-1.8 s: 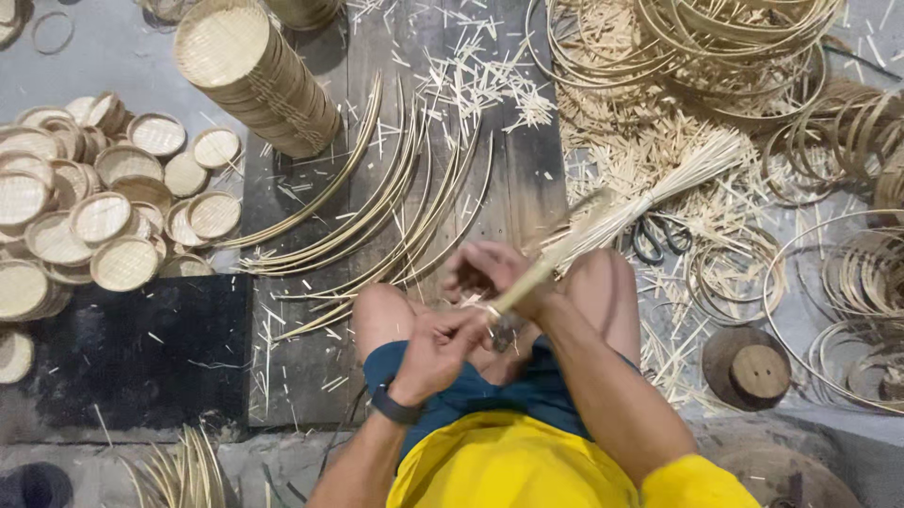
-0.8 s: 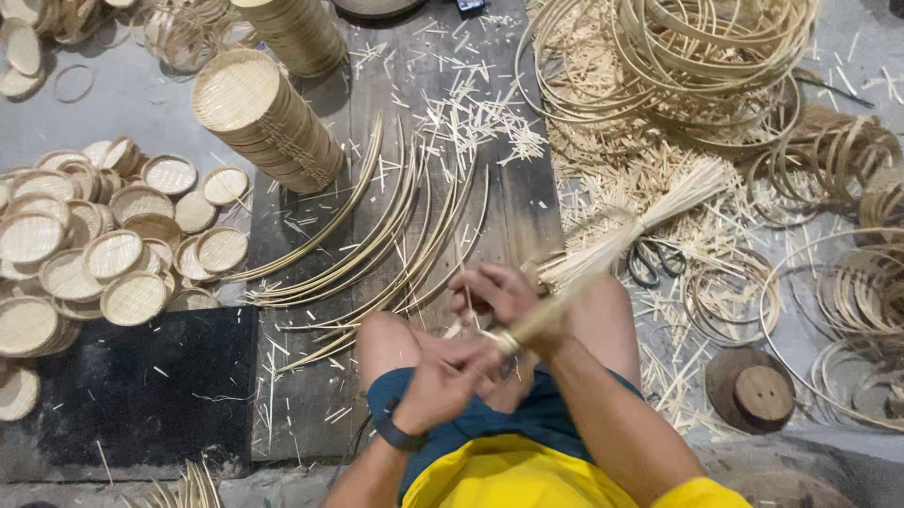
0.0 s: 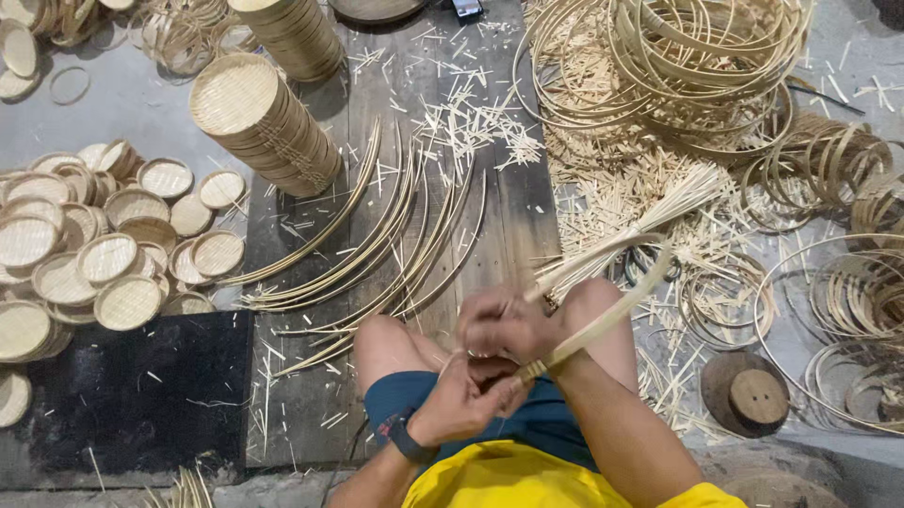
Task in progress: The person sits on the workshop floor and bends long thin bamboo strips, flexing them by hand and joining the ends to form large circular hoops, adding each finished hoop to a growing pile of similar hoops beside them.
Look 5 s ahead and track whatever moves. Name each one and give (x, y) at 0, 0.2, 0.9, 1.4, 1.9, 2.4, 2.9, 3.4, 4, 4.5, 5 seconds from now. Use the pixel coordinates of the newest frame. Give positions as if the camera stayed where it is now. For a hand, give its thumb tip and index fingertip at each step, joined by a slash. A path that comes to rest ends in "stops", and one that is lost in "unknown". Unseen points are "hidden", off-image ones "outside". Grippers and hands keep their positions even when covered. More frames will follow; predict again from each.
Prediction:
large bamboo hoop: (593, 303) (542, 268) (481, 247) (491, 260) (469, 272) (440, 218) (522, 458) (523, 444) (523, 440) (360, 383) (352, 378)
thin bamboo binding strip: (506, 360) (485, 332) (470, 329) (476, 320) (435, 310) (412, 344) (461, 327) (455, 319) (462, 315) (498, 294) (502, 308)
left hand: (515, 383)/(520, 376) (477, 343)/(489, 348) (452, 316)/(461, 303) (482, 327)/(493, 316) (419, 327)/(410, 312) (410, 363)/(403, 355) (464, 335)/(467, 323) (449, 323)/(444, 329) (468, 317)/(464, 315) (507, 290)/(511, 282) (488, 278)/(501, 278)
right hand: (481, 325)/(485, 336) (477, 311)/(472, 313) (499, 343)/(500, 345) (489, 327)/(480, 310) (438, 313)/(428, 308) (402, 333)/(403, 333) (460, 313)/(463, 306) (469, 333)/(455, 321) (467, 304)/(468, 297) (509, 303)/(505, 296) (510, 307)/(511, 301)

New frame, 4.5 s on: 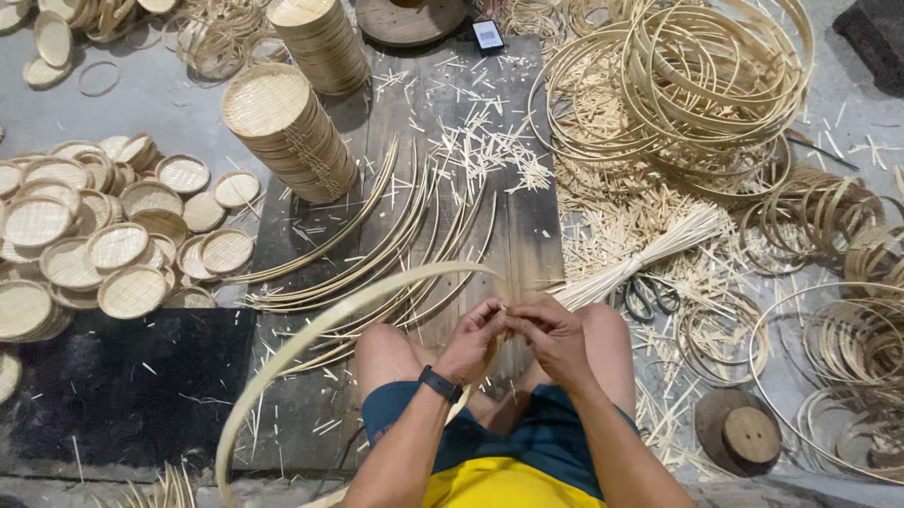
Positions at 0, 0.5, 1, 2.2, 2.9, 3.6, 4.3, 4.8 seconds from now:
large bamboo hoop: (360, 388) (352, 382) (362, 387) (404, 258) (621, 347) (605, 371) (597, 364) (522, 278)
thin bamboo binding strip: (503, 310) (505, 325) (512, 331) hidden hidden hidden hidden hidden
left hand: (512, 307)/(516, 299) (494, 295)/(506, 295) (506, 304)/(516, 319) (514, 334)/(522, 354) (470, 287)/(477, 294) (454, 259)/(490, 318) (461, 284)/(463, 313) (379, 265)/(392, 281)
right hand: (512, 321)/(510, 313) (514, 324)/(515, 318) (519, 332)/(526, 325) (534, 342)/(520, 330) (510, 307)/(525, 281) (484, 308)/(519, 289) (537, 251)/(578, 254) (688, 217)/(676, 228)

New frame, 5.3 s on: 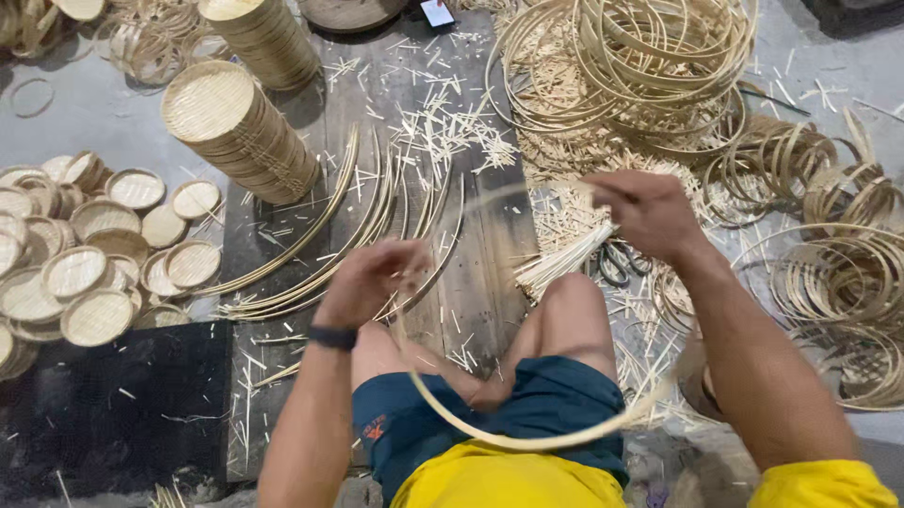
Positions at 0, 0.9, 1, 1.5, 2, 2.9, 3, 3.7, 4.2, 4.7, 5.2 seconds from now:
large bamboo hoop: (544, 313) (586, 347) (585, 347) (564, 336) (486, 233) (483, 232) (470, 213) (473, 245) (659, 49) stops
long pale bamboo strip: hidden hidden hidden hidden hidden hidden hidden hidden (415, 248) (415, 248) (404, 233)
left hand: (388, 240)/(420, 242) (458, 223)/(474, 282) (454, 221)/(468, 283) (438, 254)/(443, 280) (332, 237)/(356, 255) (332, 256)/(362, 273) (327, 255)/(356, 275) (335, 260)/(370, 266) (405, 291)/(407, 290) (402, 305)/(376, 273) (381, 272)/(368, 277)
right hand: (600, 192)/(583, 174) (485, 278)/(506, 260) (481, 276)/(501, 260) (536, 213)/(576, 232) (653, 215)/(617, 220) (640, 220)/(602, 220) (623, 240)/(583, 250) (588, 277)/(577, 280) (681, 165)/(644, 176) (566, 328)/(564, 329) (561, 319)/(562, 320)

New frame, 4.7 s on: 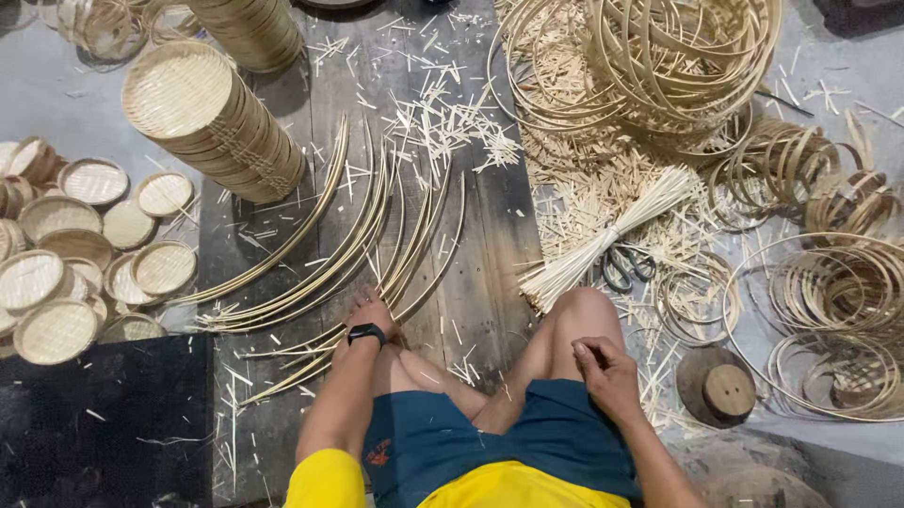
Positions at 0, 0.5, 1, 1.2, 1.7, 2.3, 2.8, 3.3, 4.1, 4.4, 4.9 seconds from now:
long pale bamboo strip: (417, 251) (402, 239) (412, 224) (428, 210) (451, 241) (429, 175) (320, 183) (429, 261) (454, 249) stops
curved greenish bamboo strip: (428, 254) (414, 244) (411, 238) (440, 223) (563, 228) (536, 203) (558, 235) (659, 184) (597, 221) (597, 208) (539, 184)
narrow curved bamboo strip: hidden hidden hidden hidden hidden hidden hidden (398, 252) (398, 252) (358, 167) (408, 188)
left hand: (398, 313)/(369, 279) (375, 279)/(361, 284) (418, 272)/(418, 247) (445, 264)/(447, 235) (437, 357)/(446, 365) (443, 318)/(456, 318) (322, 333)/(328, 319) (376, 318)/(374, 314) (369, 295)/(365, 296) (332, 242)/(332, 244) (407, 326)/(416, 328)
right hand: (573, 342)/(570, 341) (568, 332)/(568, 332) (449, 383)/(448, 347) (427, 375)/(425, 353) (554, 354)/(546, 356) (542, 316)/(525, 327) (533, 314)/(524, 307) (623, 337)/(615, 344) (620, 363)/(612, 368) (612, 359)/(603, 367) (560, 338)/(548, 341)

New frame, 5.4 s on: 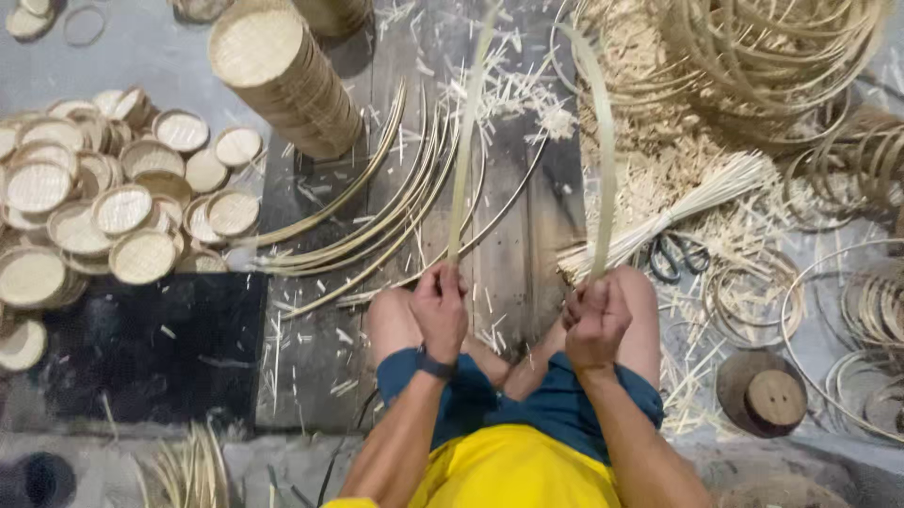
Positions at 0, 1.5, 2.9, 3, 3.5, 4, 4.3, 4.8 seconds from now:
curved greenish bamboo strip: (607, 148) (625, 218) (623, 159) (639, 145) (621, 196) (517, 219) (471, 197) (471, 197)
narrow curved bamboo strip: (465, 141) (427, 194) (501, 150) (496, 151) (451, 235) hidden hidden hidden
flat greenish-yellow bamboo strip: hidden hidden hidden hidden (437, 240) (390, 198) (482, 182) (457, 154)
flat golden bamboo strip: hidden hidden hidden hidden (457, 232) (415, 221) (512, 172) (647, 163)
left hand: (453, 268)/(459, 269) (395, 253)/(394, 246) (459, 283)/(466, 292) (464, 292)/(472, 290) (359, 298)/(353, 284) (393, 287)/(396, 274) (479, 314)/(483, 306) (447, 301)/(457, 300)
right hand: (599, 286)/(581, 299) (628, 338)/(617, 353) (615, 303)/(599, 315) (612, 303)/(595, 314) (608, 322)/(597, 333) (522, 294)/(530, 281) (476, 294)/(470, 287) (611, 302)/(586, 324)

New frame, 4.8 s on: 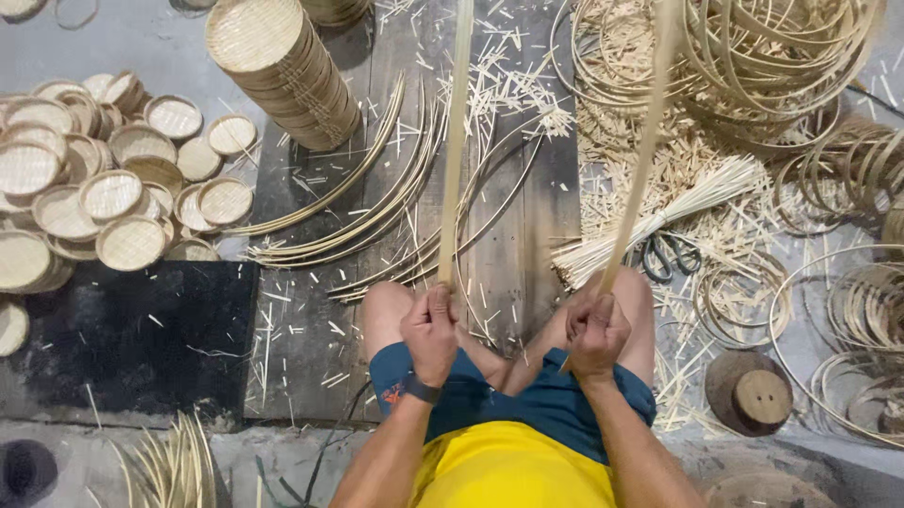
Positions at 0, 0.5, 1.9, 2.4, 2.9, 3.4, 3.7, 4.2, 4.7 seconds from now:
flat greenish-yellow bamboo strip: (455, 148) (269, 195) (427, 336) (423, 346) (431, 344) (437, 345) (435, 347) (417, 343) (360, 354)
flat golden bamboo strip: (643, 162) (640, 183) (674, 240) (684, 243) (692, 253) (692, 256) (693, 259) (666, 236) (588, 201)
left hand: (442, 295)/(452, 294) (338, 286)/(348, 250) (536, 302)/(541, 288) (535, 313)/(538, 310) (529, 325)/(540, 327) (527, 326)/(542, 328) (527, 327)/(538, 330) (514, 314)/(522, 314) (453, 300)/(460, 295)
right hand: (605, 298)/(580, 320) (585, 287)/(570, 281) (567, 298)/(559, 295) (609, 275)/(598, 275) (616, 279)/(607, 281) (623, 279)/(611, 281) (626, 281)/(613, 281) (629, 259)/(607, 266) (547, 247)/(541, 242)

